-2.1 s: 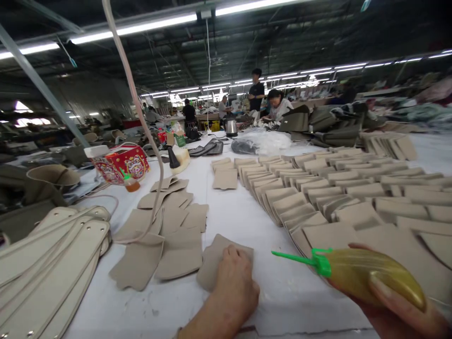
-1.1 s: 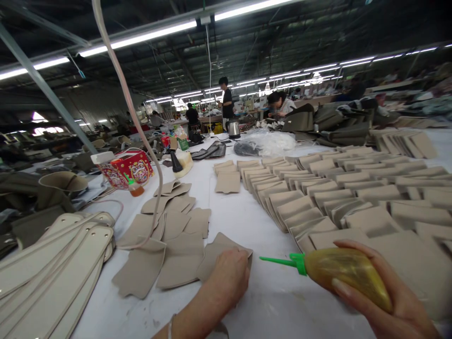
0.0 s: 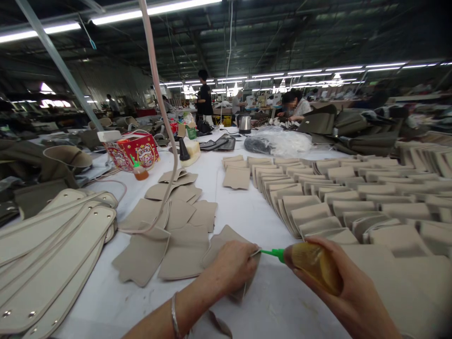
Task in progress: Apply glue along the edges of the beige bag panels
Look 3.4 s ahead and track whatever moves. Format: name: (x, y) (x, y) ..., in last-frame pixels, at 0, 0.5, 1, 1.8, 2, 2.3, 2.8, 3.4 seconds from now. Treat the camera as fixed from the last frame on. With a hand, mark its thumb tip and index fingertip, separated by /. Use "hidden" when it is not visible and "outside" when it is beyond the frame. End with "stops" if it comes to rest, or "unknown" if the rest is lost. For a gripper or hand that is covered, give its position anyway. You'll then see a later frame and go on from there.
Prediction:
glue bottle with green nozzle: (311, 264) (315, 268) (314, 277) (315, 296) (311, 296) (310, 301) (319, 285) (316, 297)
left hand: (250, 259)/(257, 263) (252, 260)/(261, 260) (250, 259)/(263, 256) (249, 258)/(261, 251) stops
right hand: (301, 265)/(307, 244) (304, 267)/(310, 244) (306, 277)/(310, 253) (307, 297)/(311, 270) (307, 298)/(310, 270) (307, 300)/(309, 271) (312, 288)/(316, 264) (311, 293)/(314, 267)

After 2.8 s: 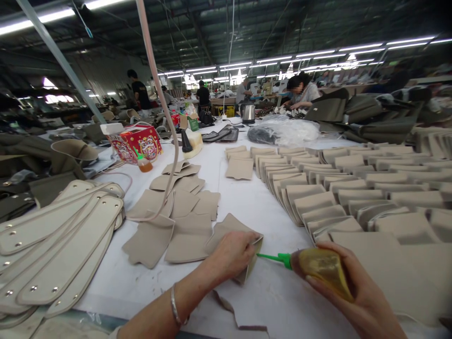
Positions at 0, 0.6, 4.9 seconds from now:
glue bottle with green nozzle: (319, 268) (316, 280) hidden
beige bag panel: (234, 244) (235, 245) (242, 171)
beige bag panel: (207, 204) (207, 204) (252, 247)
left hand: (251, 245)/(264, 238) (251, 245)/(263, 239) (256, 273)/(256, 262)

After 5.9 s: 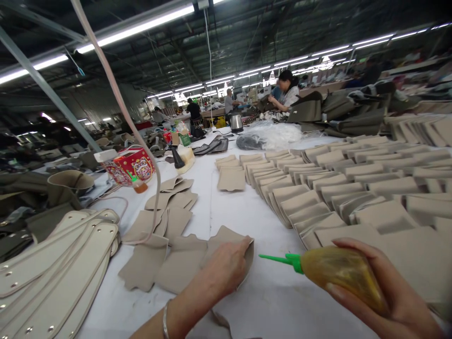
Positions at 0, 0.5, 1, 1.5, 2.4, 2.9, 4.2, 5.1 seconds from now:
glue bottle with green nozzle: hidden (296, 254) (299, 258) (302, 255) (298, 287) (302, 277) (307, 263) (303, 285)
left hand: (237, 257)/(250, 239) (239, 259)/(250, 253) (241, 262)/(248, 257) (245, 262)/(251, 253) (243, 260)/(251, 246) stops

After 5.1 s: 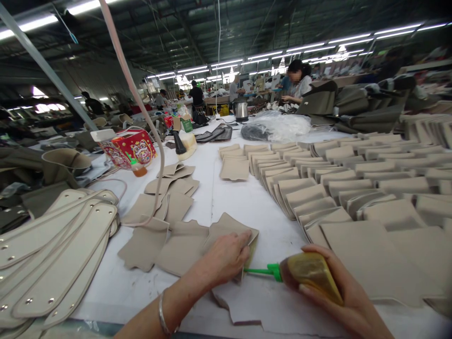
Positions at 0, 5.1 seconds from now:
glue bottle with green nozzle: (309, 276) (339, 261)
beige bag panel: (230, 243) (237, 170)
beige bag panel: (182, 248) (228, 246)
right hand: (303, 273)/(306, 250) (330, 264)/(337, 236)

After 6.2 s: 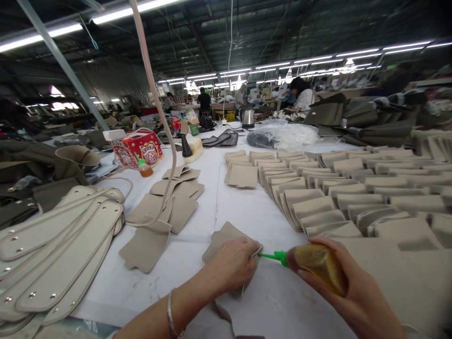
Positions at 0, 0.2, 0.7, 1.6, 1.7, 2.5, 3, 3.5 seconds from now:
glue bottle with green nozzle: (314, 265) (317, 260) (316, 272) (314, 284) (312, 291) (313, 278) (316, 278) (318, 271)
left hand: (251, 257)/(263, 254) (250, 257)/(263, 252) (251, 256)/(263, 249) (250, 255)/(258, 245) stops
right hand: (304, 263)/(309, 241) (309, 259)/(316, 240) (307, 271)/(312, 249) (307, 288)/(309, 263) (306, 292)/(308, 265) (307, 277)/(312, 254) (308, 274)/(313, 252) (312, 273)/(318, 251)

